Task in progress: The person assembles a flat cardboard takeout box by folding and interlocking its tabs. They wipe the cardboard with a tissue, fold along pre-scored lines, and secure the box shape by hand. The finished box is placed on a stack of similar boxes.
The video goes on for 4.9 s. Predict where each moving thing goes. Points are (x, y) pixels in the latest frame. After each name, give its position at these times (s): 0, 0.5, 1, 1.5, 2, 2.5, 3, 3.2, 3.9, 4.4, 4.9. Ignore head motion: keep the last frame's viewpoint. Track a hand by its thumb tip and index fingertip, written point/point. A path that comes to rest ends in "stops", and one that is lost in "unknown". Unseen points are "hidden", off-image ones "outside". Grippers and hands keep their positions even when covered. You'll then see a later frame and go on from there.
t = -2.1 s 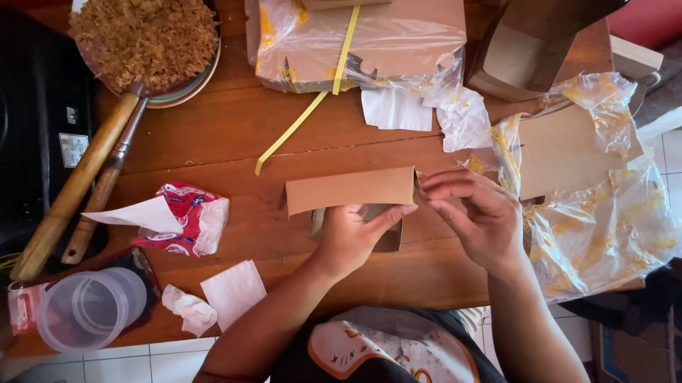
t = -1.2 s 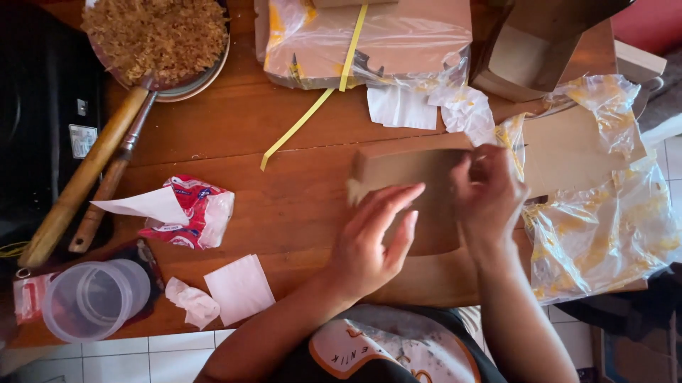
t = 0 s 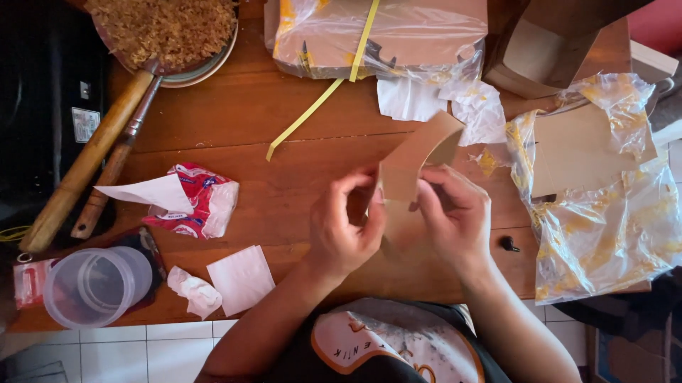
brown cardboard takeout box: (413, 181) (415, 177) (413, 185) (413, 196) (408, 188) (410, 191) (401, 215) (401, 216) (393, 227) (400, 215) (396, 212)
left hand: (378, 193)/(371, 179) (374, 184)/(381, 172) (385, 187)/(384, 178) (382, 185)/(381, 177) (385, 188)/(383, 182) (400, 193)/(385, 170) (387, 193)/(377, 160) (376, 193)/(375, 158) (341, 184)/(347, 152) (372, 172)/(354, 154) (339, 190)/(349, 164)
right hand: (418, 181)/(413, 187) (408, 181)/(412, 177) (399, 194)/(405, 194) (400, 193)/(407, 195) (399, 189)/(404, 189) (401, 185)/(410, 184) (384, 190)/(386, 198) (383, 185)/(385, 192) (442, 186)/(442, 170) (434, 170)/(441, 165) (444, 179)/(437, 154)

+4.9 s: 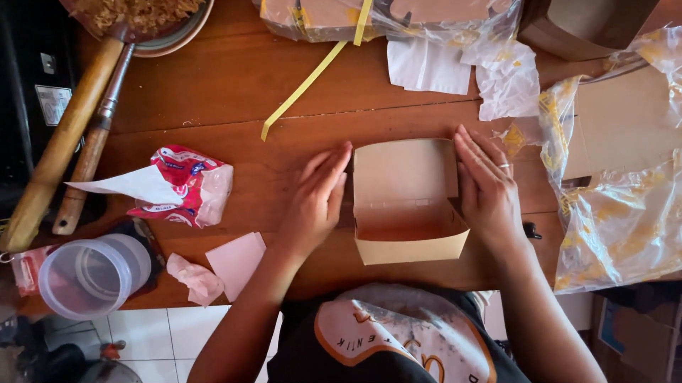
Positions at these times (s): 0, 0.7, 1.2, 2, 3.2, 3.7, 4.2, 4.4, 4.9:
brown cardboard takeout box: (406, 202) (406, 196) (405, 198) (409, 214) (410, 186) (410, 182) (421, 34) outside outside
left hand: (342, 177)/(353, 148) (368, 174)/(372, 141) (371, 170)/(374, 132) (375, 201)/(372, 147) (369, 228)/(358, 218) (379, 216)/(355, 184) (366, 115)/(335, 47) (364, 22)/outside outside
right hand: (462, 163)/(456, 135) (429, 176)/(429, 138) (423, 157)/(416, 128) (435, 206)/(454, 161) (437, 209)/(470, 210) (451, 186)/(454, 179) (490, 52)/(508, 41) outside outside

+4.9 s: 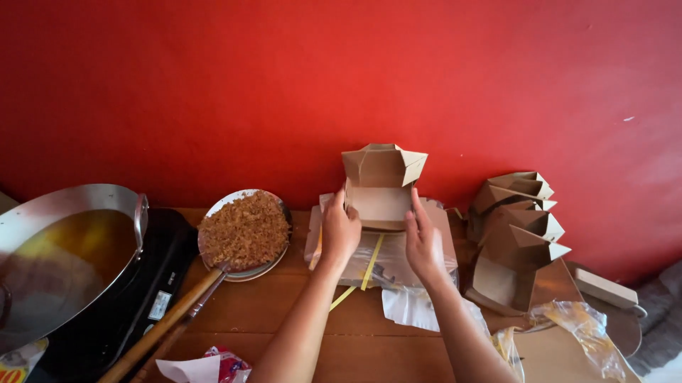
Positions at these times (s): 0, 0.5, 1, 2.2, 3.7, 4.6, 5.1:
brown cardboard takeout box: (382, 187) (384, 196) (383, 198) (389, 215) stops
flat die-cut cardboard box blank: (554, 359) (554, 359) (554, 359) (554, 359) (566, 367) (579, 363) (560, 370)
left hand: (350, 212)/(345, 184) (357, 218)/(344, 196) (359, 215)/(342, 195) (401, 350)/(400, 322) outside (503, 374)/(499, 345) outside/(502, 349)
right hand: (411, 216)/(414, 190) (415, 218)/(413, 191) (409, 222)/(415, 192) (413, 337)/(411, 320) outside/(542, 382) outside outside

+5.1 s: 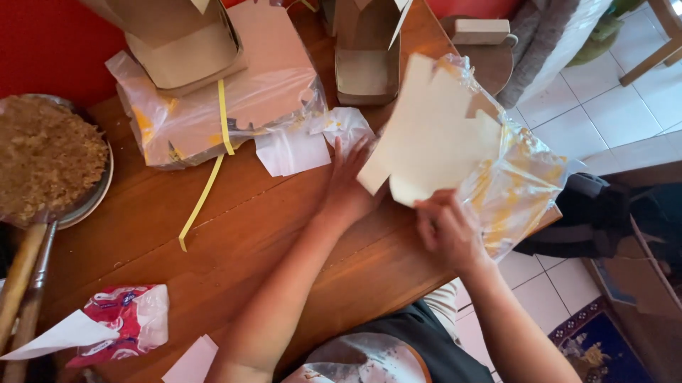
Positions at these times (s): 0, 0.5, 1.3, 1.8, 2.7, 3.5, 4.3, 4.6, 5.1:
flat die-cut cardboard box blank: (432, 138) (389, 169) (257, 205) (270, 235) (280, 231) (274, 243) (279, 235) stops
folded white tissue: (293, 150) (293, 150) (293, 150) (293, 150) (293, 150) (278, 148) (278, 225) (266, 241) (259, 240)
left hand: (393, 180)/(383, 145) (371, 157)/(361, 137) (268, 289)/(272, 280) (287, 322)/(288, 301) (265, 308)/(264, 293) (267, 309)/(264, 289) (258, 286)/(233, 267) (258, 292)/(232, 268) (269, 306)/(228, 272)
right hand: (422, 208)/(421, 210) (451, 246)/(450, 209) (319, 170)/(325, 156) (283, 195)/(259, 166) (308, 288)/(293, 258) (276, 148)/(292, 143) (283, 251)/(265, 241) (275, 283)/(259, 265) (276, 301)/(249, 261)

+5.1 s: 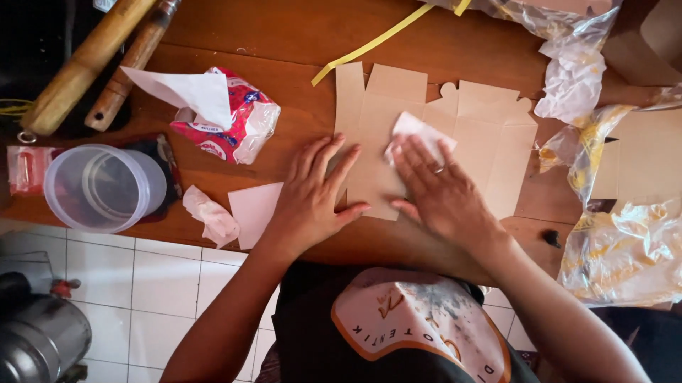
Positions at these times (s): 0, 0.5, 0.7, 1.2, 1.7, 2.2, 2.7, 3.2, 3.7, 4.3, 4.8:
folded white tissue: (421, 139) (383, 178) (376, 151) (328, 153) (344, 161) (380, 191) (340, 98) (417, 80) (391, 190) (459, 148) (526, 86)
left hand: (368, 206)/(359, 147) (366, 202)/(330, 151) (366, 203)/(327, 156) (364, 203)/(320, 157) (365, 202)/(331, 154) (366, 204)/(348, 149) (375, 213)/(348, 156) (375, 212)/(348, 155) (372, 213)/(351, 155) (379, 214)/(354, 156) (383, 213)/(355, 158)
right hand: (387, 208)/(390, 153) (381, 211)/(380, 197) (377, 173)/(374, 166) (339, 161)/(337, 144) (362, 181)/(358, 162) (383, 211)/(380, 201) (339, 118)/(336, 98) (423, 98)/(426, 88) (385, 206)/(381, 197) (461, 166)/(461, 152) (521, 103)/(523, 90)

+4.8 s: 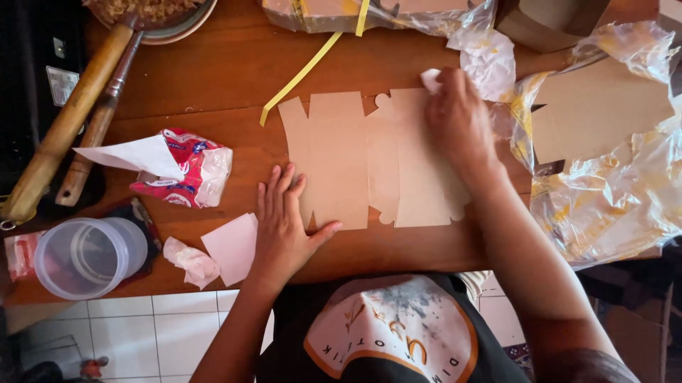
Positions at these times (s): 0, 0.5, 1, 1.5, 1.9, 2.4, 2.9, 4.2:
flat die-cut cardboard box blank: (375, 157) (378, 157) (380, 156) (402, 148) (364, 161) stops
folded white tissue: (432, 81) (421, 159) (453, 181) (510, 150) (513, 157) (516, 165) stops
left hand: (342, 223)/(303, 179) (343, 226)/(305, 178) (344, 228)/(321, 174) (415, 230)/(420, 185) (372, 242)/(376, 197) (384, 236)/(391, 200) (377, 208)/(379, 205) (399, 205)/(400, 181)
right hand: (444, 95)/(441, 84) (429, 170)/(429, 159) (451, 203)/(460, 193) (516, 168)/(516, 158) (469, 193)/(480, 176) (413, 235)/(419, 203) (412, 219)/(410, 197) (408, 128)/(416, 97)

